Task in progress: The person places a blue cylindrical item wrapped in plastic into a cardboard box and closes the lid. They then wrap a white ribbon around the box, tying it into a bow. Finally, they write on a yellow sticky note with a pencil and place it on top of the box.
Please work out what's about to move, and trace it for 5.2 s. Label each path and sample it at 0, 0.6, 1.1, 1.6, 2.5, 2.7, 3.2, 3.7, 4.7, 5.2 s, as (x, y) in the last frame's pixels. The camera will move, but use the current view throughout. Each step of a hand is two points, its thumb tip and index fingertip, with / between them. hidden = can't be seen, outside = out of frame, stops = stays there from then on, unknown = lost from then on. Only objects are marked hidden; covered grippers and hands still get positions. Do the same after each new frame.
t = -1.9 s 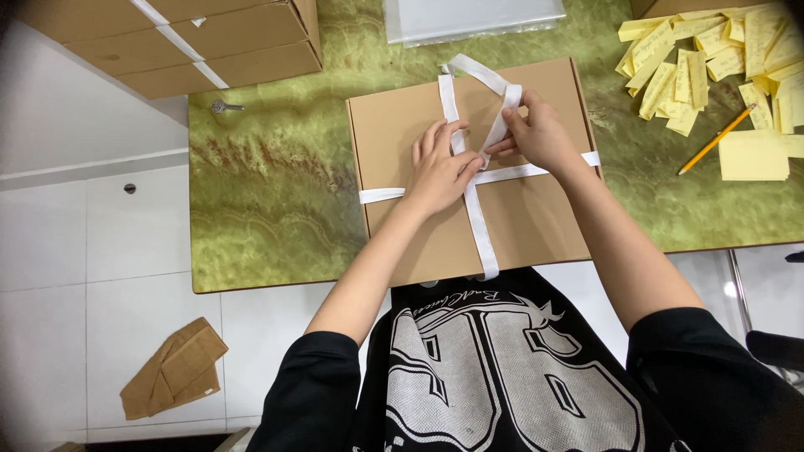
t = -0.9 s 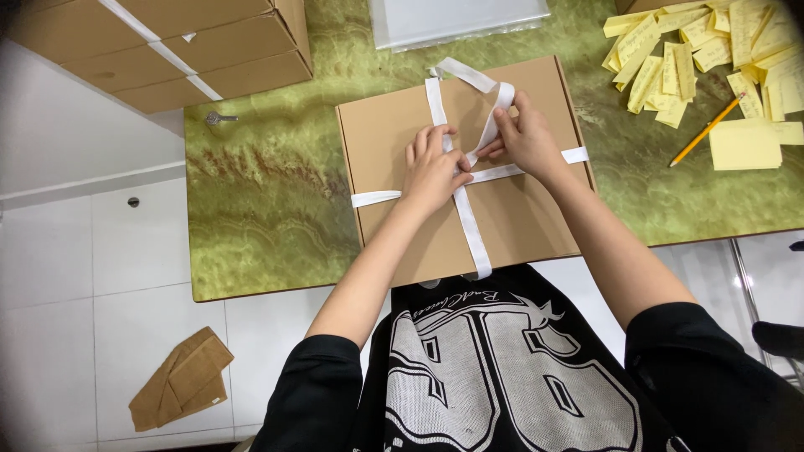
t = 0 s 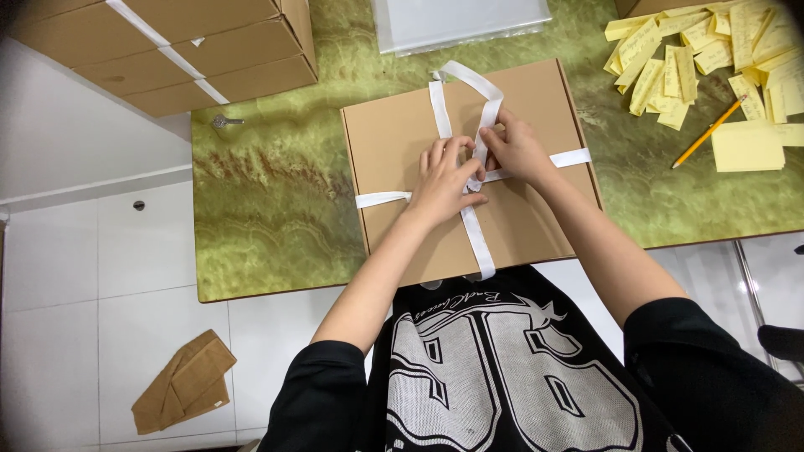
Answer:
white ribbon: (475, 178) (475, 173) (483, 181) (473, 180) (475, 180) (476, 181) (474, 181) (464, 197) (475, 185) (476, 186)
left hand: (481, 200)/(475, 180) (474, 194)/(465, 188) (489, 182)/(479, 181) (472, 214)/(469, 188) (463, 194)/(456, 171) (467, 193)/(455, 171) (463, 168)/(454, 158) (463, 210)/(442, 211) (468, 194)/(450, 149) (462, 171)/(459, 167)
right hand: (482, 130)/(483, 127) (485, 140)/(485, 138) (489, 202)/(487, 191) (490, 214)/(496, 210) (513, 228)/(512, 242) (507, 237)/(507, 250) (494, 185)/(492, 190) (446, 174)/(443, 166) (473, 231)/(474, 216) (473, 224)/(470, 219)

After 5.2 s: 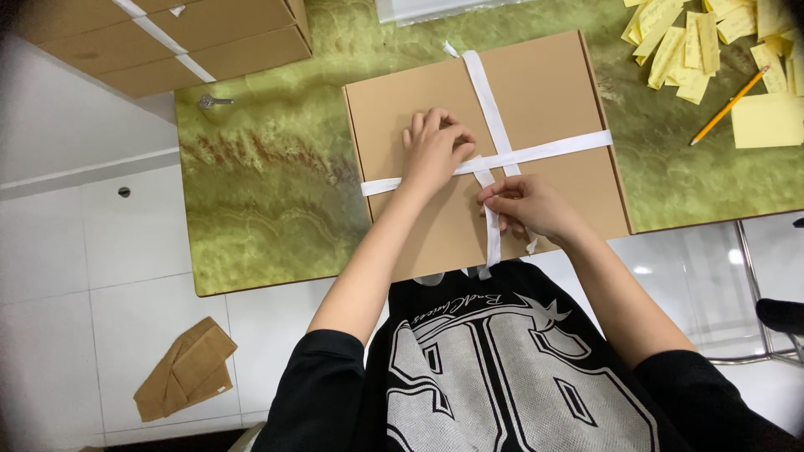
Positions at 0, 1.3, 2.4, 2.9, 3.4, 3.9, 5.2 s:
white ribbon: (487, 164) (486, 161) (488, 158) (488, 156) (492, 156) (490, 169) (474, 122)
flat cardboard box: (485, 159) (485, 159) (485, 159) (485, 159) (489, 156) (486, 168) (473, 119)
left hand: (472, 148)/(468, 144) (480, 113)/(472, 116) (478, 128)/(470, 136) (481, 128)/(473, 131) (480, 129)/(472, 124) (480, 132)/(473, 137) (460, 96)/(449, 99)
right hand: (486, 205)/(481, 200) (486, 149)/(486, 142) (527, 218)/(536, 239) (515, 184)/(530, 180) (513, 207)/(536, 213) (518, 238)/(528, 259) (515, 207)/(518, 220)

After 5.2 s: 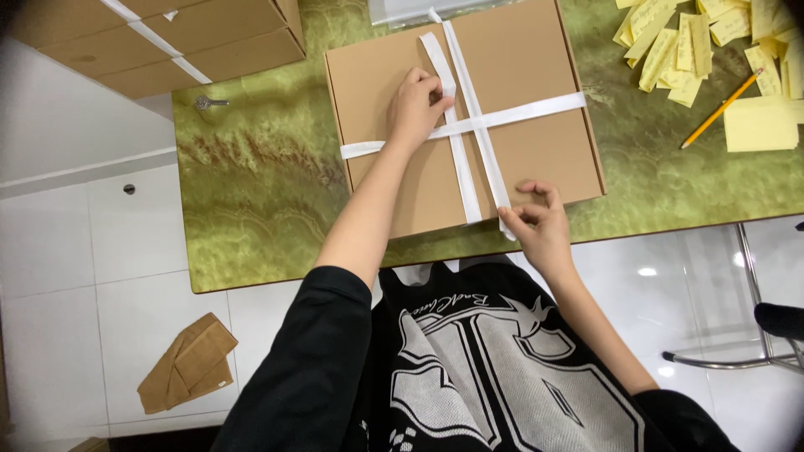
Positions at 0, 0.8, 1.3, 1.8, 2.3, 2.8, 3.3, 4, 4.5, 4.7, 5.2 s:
white ribbon: (464, 126) (465, 122) (462, 134) (462, 133) (454, 127) (459, 136) (457, 128) (461, 129) (463, 144) (464, 150) (459, 158)
flat cardboard box: (462, 123) (460, 121) (463, 132) (463, 132) (465, 124) (465, 129) (463, 126) (463, 126) (466, 138) (467, 143) (460, 155)
left hand: (451, 100)/(439, 102) (451, 56)/(439, 58) (441, 44)/(427, 44) (437, 30)/(424, 35) (530, 10)/(517, 10) (582, 132)/(580, 119) (440, 110)/(435, 113) (448, 139)/(447, 141) (437, 140)/(433, 146) (441, 143)/(435, 148) (443, 146)/(436, 156)
right hand: (502, 210)/(506, 223) (495, 217)/(500, 221) (493, 224)/(504, 231) (495, 224)/(503, 229) (422, 216)/(427, 227) (383, 180)/(395, 189) (485, 104)/(486, 104) (508, 104)/(510, 100) (519, 159)/(525, 157) (501, 176)/(501, 176) (501, 125)/(506, 153)

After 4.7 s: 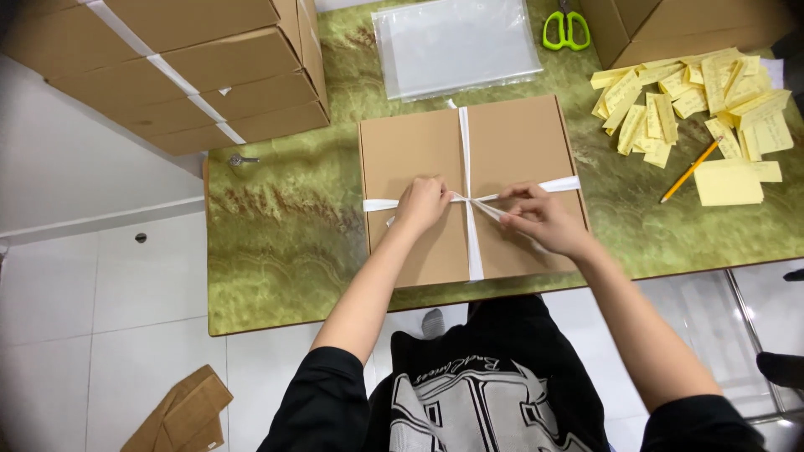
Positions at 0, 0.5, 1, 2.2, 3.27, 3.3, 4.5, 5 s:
left hand: (447, 194)/(442, 198) (451, 196)/(444, 204) (477, 187)/(470, 203) (482, 212)/(484, 197) (484, 209)/(489, 204) (484, 210)/(490, 206) (474, 203)/(481, 207) (474, 199)/(480, 204)
right hand: (503, 221)/(503, 222) (501, 178)/(507, 201) (491, 194)/(490, 214) (482, 206)/(472, 194) (489, 214)/(487, 205) (490, 213)/(488, 205) (486, 201)/(489, 199) (491, 199)/(487, 197)

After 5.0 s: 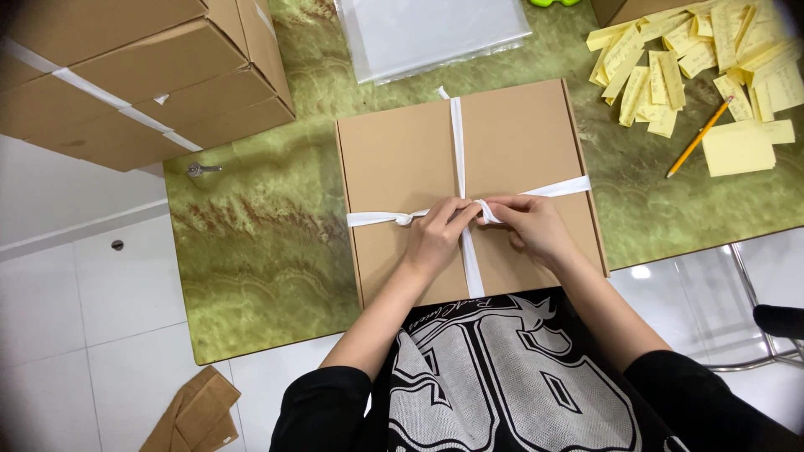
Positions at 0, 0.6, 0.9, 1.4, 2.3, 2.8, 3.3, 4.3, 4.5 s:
left hand: (468, 208)/(476, 212) (470, 216)/(473, 217) (454, 221)/(454, 220) (451, 228)/(451, 228) (463, 195)/(453, 153) (446, 209)/(448, 197) (457, 202)/(453, 198) (440, 218)/(436, 217) (436, 223)/(432, 219)
right hand: (488, 206)/(482, 202) (490, 203)/(490, 199) (507, 196)/(507, 194) (507, 181)/(505, 182) (500, 225)/(497, 215) (508, 210)/(508, 200) (493, 190)/(489, 171) (489, 215)/(490, 210) (489, 220)/(492, 214)

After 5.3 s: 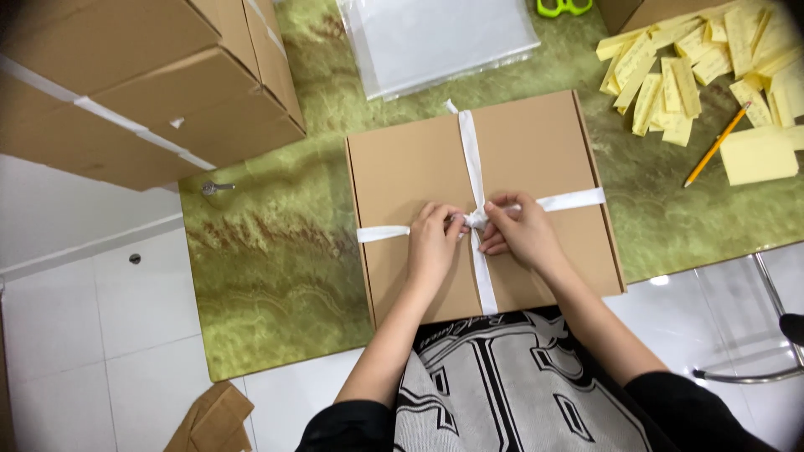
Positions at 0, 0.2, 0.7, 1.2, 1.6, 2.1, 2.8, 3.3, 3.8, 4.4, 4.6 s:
left hand: (459, 219)/(461, 214) (461, 220)/(460, 217) (448, 218)/(449, 216) (459, 212)/(456, 199) (467, 238)/(468, 227) (459, 232)/(461, 230) (449, 218)/(442, 192) (458, 222)/(454, 199) (457, 218)/(453, 220) (449, 206)/(454, 203) (434, 212)/(434, 204)
right hand: (486, 204)/(493, 203) (492, 210)/(494, 209) (521, 206)/(519, 205) (530, 192)/(530, 186) (479, 222)/(479, 211) (479, 221)/(478, 212) (509, 195)/(510, 188) (496, 205)/(498, 207) (516, 202)/(515, 200) (520, 198)/(526, 195) (542, 219)/(550, 207)

